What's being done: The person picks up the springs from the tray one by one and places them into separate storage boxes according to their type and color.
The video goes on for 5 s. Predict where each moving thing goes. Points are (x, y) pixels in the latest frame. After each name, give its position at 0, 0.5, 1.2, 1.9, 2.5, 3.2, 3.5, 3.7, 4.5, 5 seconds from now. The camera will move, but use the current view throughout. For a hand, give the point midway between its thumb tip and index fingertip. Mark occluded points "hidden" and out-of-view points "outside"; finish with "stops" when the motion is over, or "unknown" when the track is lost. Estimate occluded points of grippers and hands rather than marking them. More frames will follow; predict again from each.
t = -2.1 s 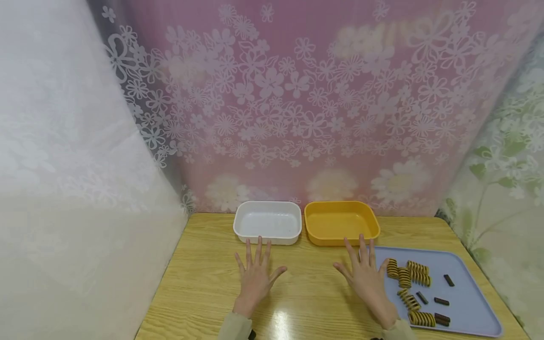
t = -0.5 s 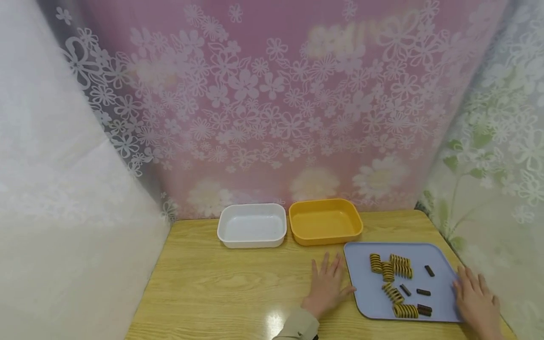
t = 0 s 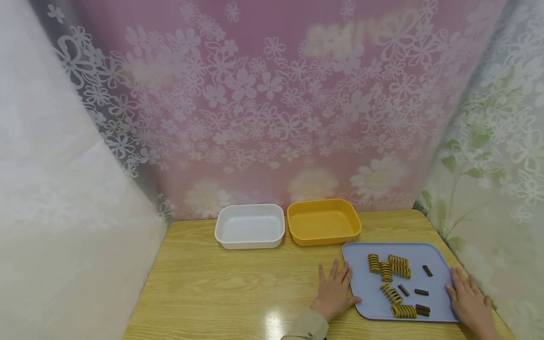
light blue tray: (406, 280) (406, 281) (399, 284) (387, 284) (374, 282) (361, 286) (356, 286) (353, 285) (342, 286) (341, 280)
small brown spring: (428, 271) (427, 271) (425, 272) (412, 272) (399, 271) (385, 272) (380, 272) (377, 272) (368, 272) (363, 266)
large yellow spring: (398, 260) (397, 259) (391, 261) (380, 262) (368, 262) (355, 263) (351, 264) (348, 264) (338, 263) (337, 258)
large yellow spring: (400, 270) (400, 270) (394, 273) (383, 272) (370, 272) (357, 274) (353, 274) (350, 274) (339, 274) (338, 269)
large yellow spring: (386, 272) (385, 272) (379, 275) (369, 275) (356, 275) (343, 276) (338, 277) (336, 276) (325, 277) (324, 272)
right hand: (455, 272) (453, 273) (446, 274) (434, 274) (419, 273) (405, 276) (401, 276) (398, 276) (387, 278) (388, 268)

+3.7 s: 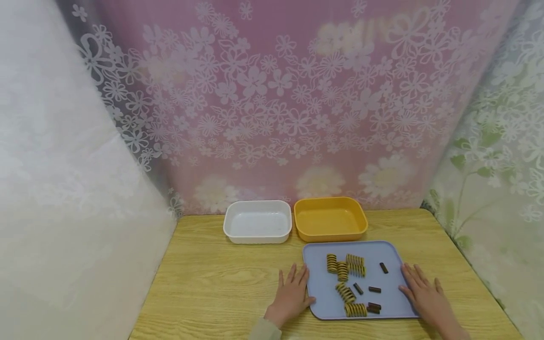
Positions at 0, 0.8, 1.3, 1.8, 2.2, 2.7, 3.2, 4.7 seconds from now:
light blue tray: (360, 280) (348, 280) (347, 274) (347, 274) (345, 275) (337, 276) (329, 276) (309, 276)
small brown spring: (383, 268) (375, 267) (369, 262) (370, 262) (372, 263) (370, 263) (368, 262) (347, 263)
large yellow spring: (354, 260) (344, 259) (343, 254) (343, 255) (342, 256) (334, 257) (326, 258) (307, 258)
large yellow spring: (356, 269) (346, 269) (344, 264) (344, 264) (343, 265) (334, 266) (326, 267) (306, 267)
large yellow spring: (343, 271) (331, 272) (331, 267) (331, 267) (329, 268) (321, 268) (313, 269) (292, 268)
left hand: (317, 284) (306, 283) (305, 274) stops
right hand: (405, 273) (393, 274) (395, 264) (394, 265) (393, 267) (385, 269) (376, 271) (357, 270)

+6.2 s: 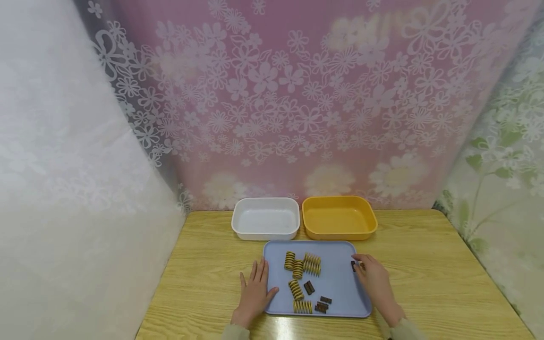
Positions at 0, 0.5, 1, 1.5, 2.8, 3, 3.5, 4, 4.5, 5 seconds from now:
small brown spring: (354, 266) (353, 265) (348, 267) (344, 268) (343, 228) (340, 220) (334, 224) (330, 225) (330, 228) hidden
right hand: (359, 261) (355, 263) (352, 267) (346, 267) (345, 228) (341, 220) (335, 224) (335, 226) (334, 215) (333, 224)

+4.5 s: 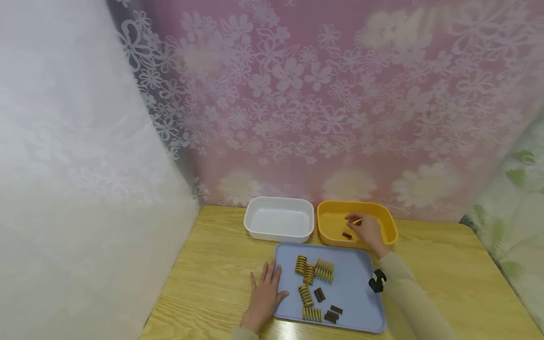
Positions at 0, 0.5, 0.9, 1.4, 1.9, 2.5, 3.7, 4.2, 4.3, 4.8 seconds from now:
large yellow spring: (325, 264) (325, 264) (325, 264) (325, 264) (326, 263) (323, 255) (303, 225) (289, 225) stops
right hand: (352, 222) (350, 232) (342, 245) (330, 259) (327, 260) (324, 253) (305, 223) (293, 224) stops

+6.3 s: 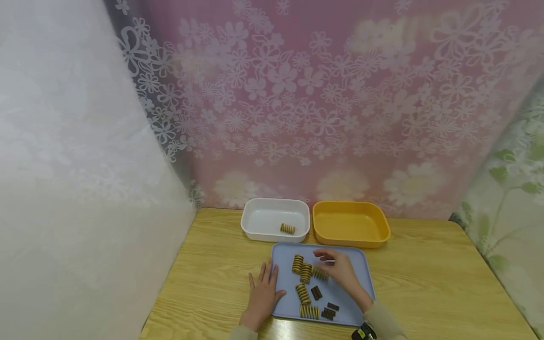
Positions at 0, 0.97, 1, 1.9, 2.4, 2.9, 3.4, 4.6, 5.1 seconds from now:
large yellow spring: (320, 274) (321, 273) (321, 273) (323, 254) (306, 231) (287, 225) (278, 232) stops
right hand: (320, 258) (322, 272) (322, 271) (323, 252) (306, 229) (289, 225) (289, 224) (308, 233) (314, 254)

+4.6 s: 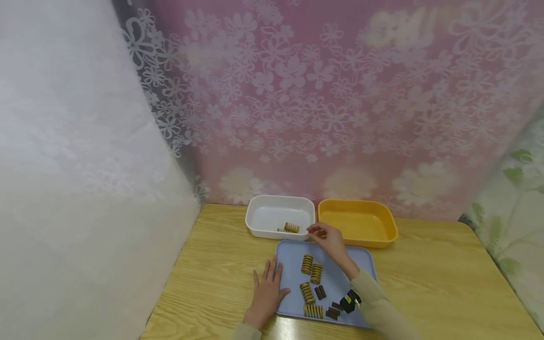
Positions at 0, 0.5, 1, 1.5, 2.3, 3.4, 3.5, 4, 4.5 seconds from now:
large yellow spring: (316, 274) (316, 274) (319, 274) (317, 263) (310, 234) (296, 223) stops
right hand: (314, 232) (321, 253) (319, 272) (319, 261) (312, 233) (300, 223) (300, 223) (302, 215) (320, 234)

